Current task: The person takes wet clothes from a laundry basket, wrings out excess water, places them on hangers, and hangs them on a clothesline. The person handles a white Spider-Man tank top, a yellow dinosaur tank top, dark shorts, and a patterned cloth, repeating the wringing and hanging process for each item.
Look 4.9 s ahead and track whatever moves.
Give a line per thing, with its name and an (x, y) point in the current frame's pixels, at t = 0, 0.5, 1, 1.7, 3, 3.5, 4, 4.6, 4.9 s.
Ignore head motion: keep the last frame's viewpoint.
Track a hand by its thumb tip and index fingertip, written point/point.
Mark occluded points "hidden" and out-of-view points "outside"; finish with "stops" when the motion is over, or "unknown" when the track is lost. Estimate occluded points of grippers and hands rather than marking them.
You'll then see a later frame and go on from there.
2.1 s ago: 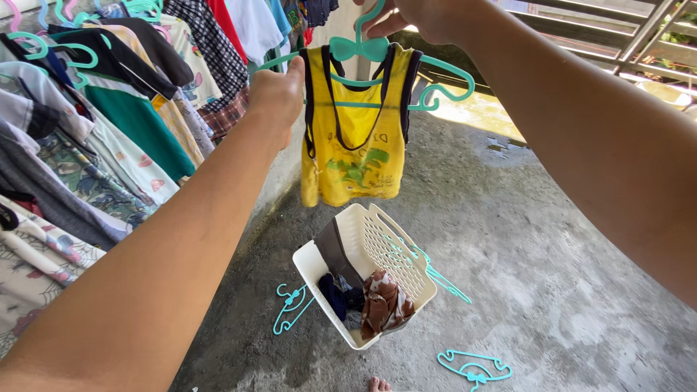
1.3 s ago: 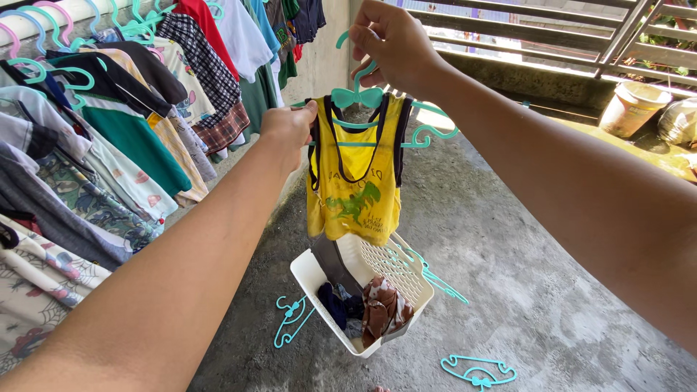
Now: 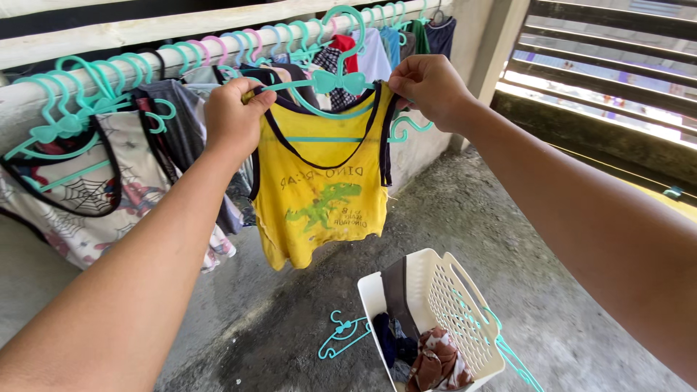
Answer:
yellow dinosaur tank top: (322, 191) (280, 199) (200, 215) (128, 213) (148, 218) (155, 237) stops
teal plastic bow hanger: (338, 91) (275, 95) (170, 110) (108, 135) (128, 140) (129, 141) (129, 141) hidden hidden
left hand: (271, 95)/(261, 95) (219, 106)/(205, 100) (68, 134)/(64, 131) outside (42, 169)/(44, 162) (142, 160)/(142, 154) (348, 219)/(351, 214) (418, 317)/(413, 312) (414, 320)/(409, 314)
right hand: (387, 80)/(389, 85) (338, 85)/(334, 90) (219, 82)/(218, 92) (133, 99)/(139, 104) (140, 126)/(145, 110) (226, 146)/(245, 119) (416, 246)/(435, 235) (430, 358)/(433, 350) (414, 352)/(417, 352)

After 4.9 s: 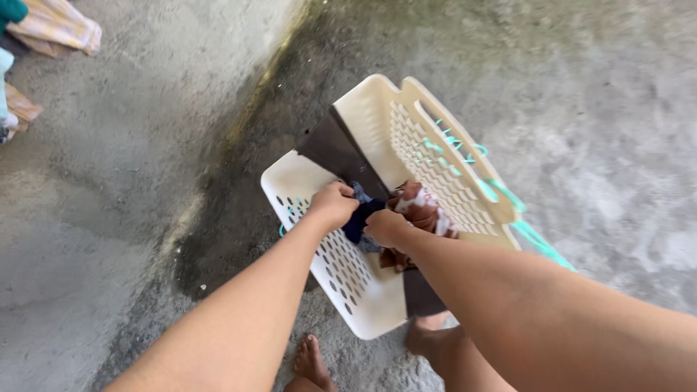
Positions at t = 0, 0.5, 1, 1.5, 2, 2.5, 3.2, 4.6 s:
dark navy shorts: (365, 215) (358, 205) (354, 213) (355, 214) (347, 220) (365, 206) hidden hidden
left hand: (354, 201)/(347, 192) (350, 198)/(347, 193) (357, 198)/(355, 196) (357, 198)/(356, 196) (350, 199)/(347, 199) (347, 234)/(335, 173) unknown
right hand: (365, 231)/(370, 228) (372, 218)/(373, 216) (371, 212)/(368, 210) (367, 224)/(361, 209) (352, 217)/(357, 212) (384, 180)/(389, 180) unknown

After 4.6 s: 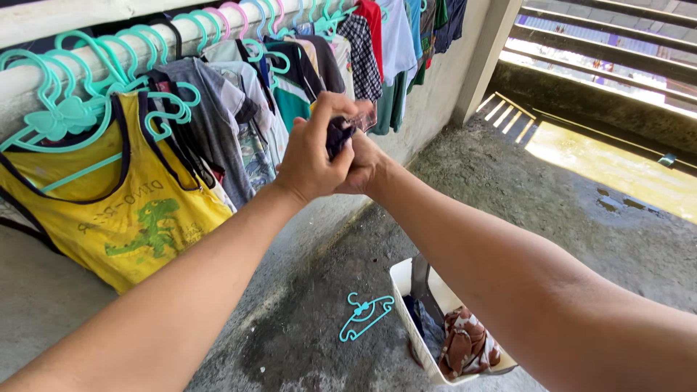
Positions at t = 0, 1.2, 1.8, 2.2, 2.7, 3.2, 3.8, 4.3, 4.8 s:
dark navy shorts: (339, 134) (308, 135) (380, 174) (357, 134) (358, 91) (245, 111) (330, 153) (476, 175) (445, 190)
left hand: (338, 136)/(336, 110) (290, 109)/(288, 112) (347, 65)/(337, 73) (378, 116)/(343, 101) (361, 64)/(355, 53) (279, 83)/(288, 90) (305, 110)/(300, 112) (469, 127)/(449, 116) (409, 118)/(421, 113)
right hand: (324, 116)/(297, 130) (317, 102)/(319, 100) (361, 111)/(353, 91) (408, 73)/(400, 86) (352, 66)/(334, 79) (251, 114)/(261, 109) (351, 110)/(368, 113) (443, 94)/(447, 106) (500, 133)/(492, 124)

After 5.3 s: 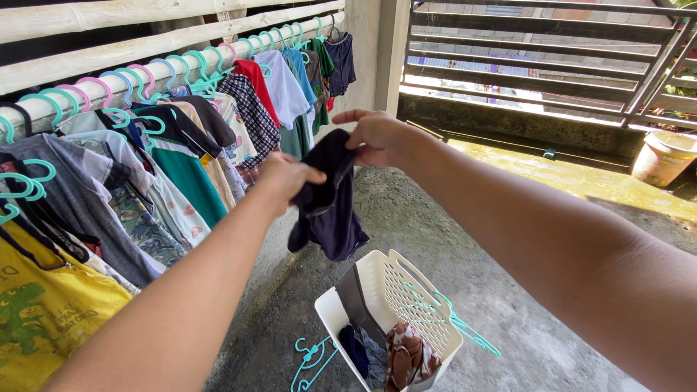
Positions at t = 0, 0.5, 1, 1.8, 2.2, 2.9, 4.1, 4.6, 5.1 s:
dark navy shorts: (329, 196) (334, 171) (321, 154) (300, 198) (319, 191) (313, 180) (255, 158) (239, 154) (55, 190)
left hand: (318, 179)/(300, 164) (301, 149)/(325, 148) (295, 108)/(321, 119) (302, 159)/(308, 163) (276, 149)/(291, 162) (257, 109)/(308, 123) (223, 134)/(237, 161) (235, 127)/(223, 131) (111, 159)/(127, 163)
right hand: (350, 140)/(333, 121) (369, 181)/(361, 173) (354, 141)/(341, 145) (320, 142)/(317, 146) (341, 115)/(346, 114) (314, 209)/(305, 205) (274, 166)/(263, 133) (261, 106)/(211, 144) (30, 199)/(37, 187)

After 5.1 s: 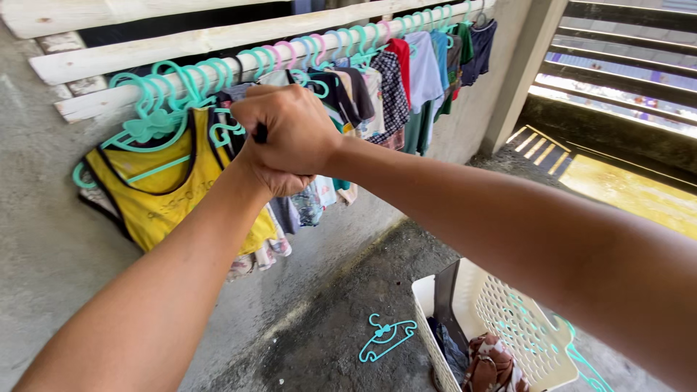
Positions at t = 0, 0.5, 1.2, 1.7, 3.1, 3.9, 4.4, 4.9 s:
dark navy shorts: (259, 133) (309, 145) (351, 225) (403, 176) (381, 240) (454, 214) (506, 295) (509, 284)
teal plastic bow hanger: (584, 365) (584, 365) (584, 365) (584, 365) (584, 365) (584, 365) (584, 365) (571, 321)
left hand: (290, 116)/(302, 121) (268, 113)/(264, 136) (369, 130)/(372, 144) (377, 176)/(375, 194) (411, 171)/(387, 181) (423, 175)/(438, 160) (494, 251)/(501, 234) (495, 261)/(497, 241)
right hand: (256, 137)/(266, 128) (331, 114)/(338, 120) (368, 162)/(375, 145) (396, 107)/(389, 113) (402, 201)/(387, 181) (511, 176)/(506, 177) (550, 342)/(548, 334) (565, 316)/(565, 314)

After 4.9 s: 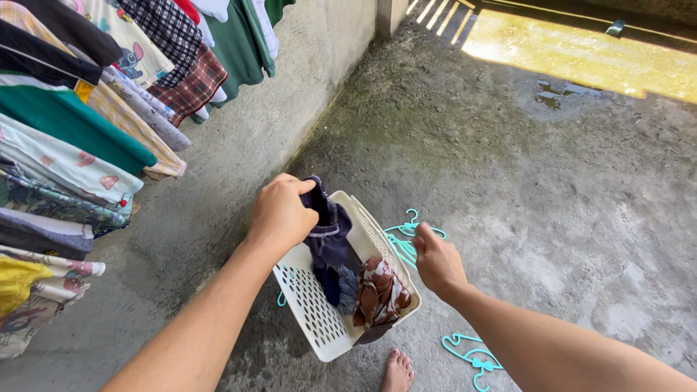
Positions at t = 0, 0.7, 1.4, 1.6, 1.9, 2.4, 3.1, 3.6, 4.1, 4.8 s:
dark navy shorts: (329, 234) (292, 231) (189, 211) (190, 226) (169, 247) (158, 227) outside (42, 224) outside outside
teal plastic bow hanger: (408, 250) (306, 91) (157, 137) (138, 187) (114, 168) (29, 148) outside outside outside outside
left hand: (307, 212)/(310, 185) (270, 179)/(270, 163) (80, 157)/(87, 130) (92, 179)/(106, 154) (94, 146)/(100, 139) (30, 151)/(22, 132) outside outside outside outside
right hand: (414, 238)/(415, 235) (385, 106)/(387, 116) (280, 93)/(269, 80) (228, 110)/(197, 94) (230, 72)/(192, 47) (165, 20)/(158, 24) (175, 29)/(171, 12) (92, 43)/(98, 44) outside outside

